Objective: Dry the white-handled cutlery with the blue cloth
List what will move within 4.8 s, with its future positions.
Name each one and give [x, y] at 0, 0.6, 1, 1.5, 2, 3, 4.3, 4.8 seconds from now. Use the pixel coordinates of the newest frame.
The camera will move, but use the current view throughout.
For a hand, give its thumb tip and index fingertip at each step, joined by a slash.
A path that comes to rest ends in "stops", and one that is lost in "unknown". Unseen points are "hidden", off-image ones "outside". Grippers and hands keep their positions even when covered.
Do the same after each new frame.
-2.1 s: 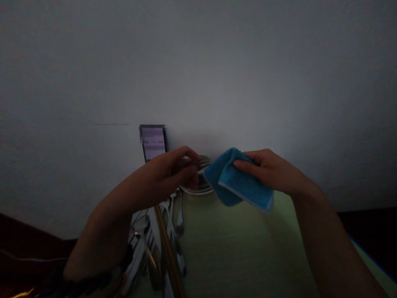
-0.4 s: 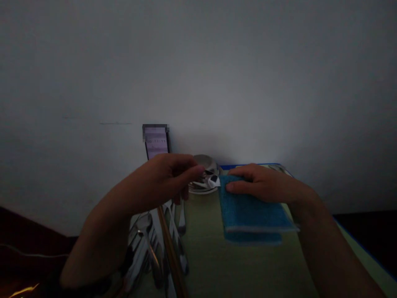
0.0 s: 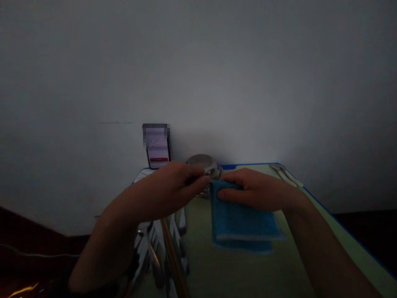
blue cloth: [241, 218] [239, 220] [247, 218] [262, 221] [257, 221] [253, 218] [249, 219] [245, 214]
white-handled fork: [208, 183] [211, 187] [213, 189] [221, 190] [220, 188] [220, 183] [214, 188] [214, 184]
left hand: [214, 181]/[201, 196] [218, 187]/[206, 201] [199, 184]/[193, 194] [208, 183]/[199, 197] [214, 197]/[209, 206] [209, 196]/[207, 185] [211, 202]/[212, 186] [212, 192]/[215, 177]
right hand: [217, 196]/[216, 199] [214, 194]/[216, 198] [224, 199]/[225, 201] [229, 198]/[234, 202] [225, 197]/[238, 203] [227, 192]/[231, 200] [223, 197]/[228, 201] [221, 189]/[222, 194]

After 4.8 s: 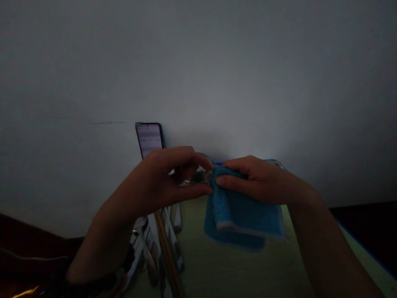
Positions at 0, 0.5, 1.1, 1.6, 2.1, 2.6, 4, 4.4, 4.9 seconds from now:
blue cloth: [242, 210] [242, 211] [246, 212] [247, 215] [247, 215] [246, 214] [249, 205] [239, 209] [233, 206]
white-handled fork: [210, 179] [210, 182] [212, 179] [210, 182] [210, 183] [208, 186] [217, 178] [208, 179] [204, 171]
left hand: [208, 188]/[210, 172] [205, 190]/[208, 176] [196, 185]/[198, 181] [202, 191]/[210, 177] [201, 191]/[209, 176] [205, 198]/[211, 177] [195, 185]/[201, 167] [199, 187]/[202, 173] [192, 170]/[191, 154]
right hand: [217, 184]/[218, 190] [219, 188]/[217, 191] [221, 189]/[224, 194] [218, 191]/[220, 195] [219, 190]/[221, 194] [217, 192]/[216, 193] [228, 187]/[227, 190] [223, 192]/[220, 193] [221, 192]/[218, 191]

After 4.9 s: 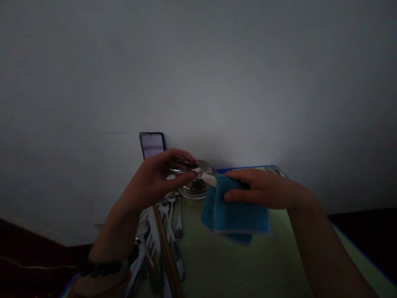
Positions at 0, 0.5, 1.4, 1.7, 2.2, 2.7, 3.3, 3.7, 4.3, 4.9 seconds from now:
blue cloth: [236, 212] [220, 203] [237, 142] [244, 142] [214, 161] [221, 170] [236, 205] [233, 208] [234, 167] [231, 171]
white-handled fork: [207, 178] [201, 161] [206, 167] [190, 159] [205, 176] [205, 171] [205, 180] [208, 184] [207, 188] [209, 206]
left hand: [197, 177]/[195, 162] [197, 157]/[201, 160] [204, 176]/[209, 175] [194, 167]/[199, 166] [212, 180]/[204, 197] [197, 182]/[199, 181] [189, 188]/[197, 183] [194, 190]/[200, 185] [195, 197]/[196, 199] [195, 211]/[195, 216]
right hand: [224, 199]/[221, 197] [220, 169]/[221, 188] [263, 123]/[246, 123] [262, 128]/[249, 130] [227, 146]/[218, 152] [224, 163]/[219, 163] [221, 193]/[229, 194] [227, 195]/[234, 199] [235, 160]/[225, 164] [234, 152]/[235, 165]

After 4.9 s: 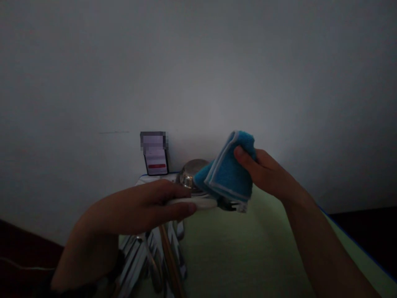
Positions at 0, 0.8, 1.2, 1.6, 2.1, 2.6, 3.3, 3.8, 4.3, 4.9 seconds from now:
blue cloth: [230, 169] [219, 208] [224, 199] [223, 195] [219, 193] [230, 210] [243, 215] stops
white-handled fork: [208, 204] [199, 188] [201, 184] [200, 179] [196, 175] [201, 185] [208, 186] stops
left hand: [194, 208]/[195, 213] [203, 196]/[200, 203] [205, 194]/[209, 191] [201, 188]/[208, 178] [201, 182]/[202, 183] [197, 182]/[186, 199] [196, 179]/[191, 202] [197, 186]/[193, 200] [196, 190]/[195, 187] [194, 189]/[195, 189]
right hand: [233, 150]/[234, 163] [219, 206]/[209, 181] [216, 183]/[211, 175] [218, 176]/[215, 173] [214, 184]/[208, 175] [217, 198]/[220, 199] [223, 197]/[227, 200] stops

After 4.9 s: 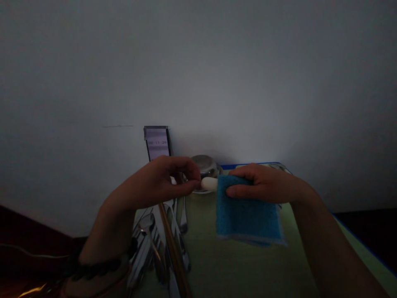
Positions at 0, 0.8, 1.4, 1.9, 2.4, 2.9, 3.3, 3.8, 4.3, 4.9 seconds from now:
blue cloth: [246, 212] [247, 213] [247, 213] [247, 213] [247, 213] [248, 212] [245, 212] [243, 212] [235, 210] [239, 210]
left hand: [198, 185]/[199, 185] [200, 186]/[199, 186] [199, 187]/[198, 187] [199, 186]/[199, 186] [198, 188]/[198, 187] [196, 187]/[197, 187] [202, 190]/[205, 180] [208, 191]/[208, 182] [212, 191]/[209, 183] [214, 190]/[209, 184]
right hand: [227, 196]/[232, 197] [227, 196]/[232, 197] [227, 196]/[231, 197] [227, 196]/[230, 197] [227, 197]/[229, 198] [227, 196]/[231, 197] [226, 197]/[228, 197] [226, 195]/[228, 197] [226, 201]/[224, 196] [227, 192]/[215, 188]

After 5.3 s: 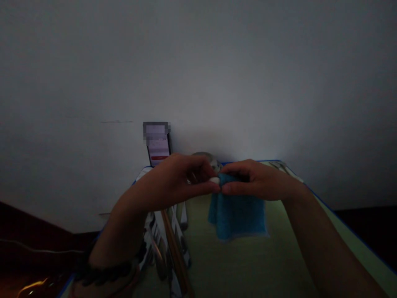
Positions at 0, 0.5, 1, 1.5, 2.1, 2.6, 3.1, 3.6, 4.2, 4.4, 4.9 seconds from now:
blue cloth: [238, 209] [238, 206] [244, 208] [248, 200] [249, 194] [245, 196] [242, 201] [245, 209] [244, 205] [243, 206] [244, 208]
white-handled fork: [215, 180] [216, 180] [212, 180] [216, 182] [237, 196] [233, 202] [233, 209] [234, 210] stops
left hand: [219, 189]/[213, 185] [219, 190]/[212, 184] [201, 186]/[198, 179] [211, 187]/[206, 192] [238, 192]/[233, 208] [233, 206]/[235, 212] [239, 213]/[240, 222] [237, 214]/[238, 225] [238, 213]/[242, 220] [238, 216]/[240, 224] [239, 217]/[241, 225]
right hand: [222, 192]/[216, 188] [220, 188]/[217, 189] [227, 195]/[220, 189] [229, 182]/[224, 183] [251, 175]/[246, 177] [256, 179]/[246, 181] [241, 193]/[240, 190] [243, 200]/[242, 197] [246, 186]/[248, 198] [239, 196]/[242, 195] [243, 189]/[249, 200]

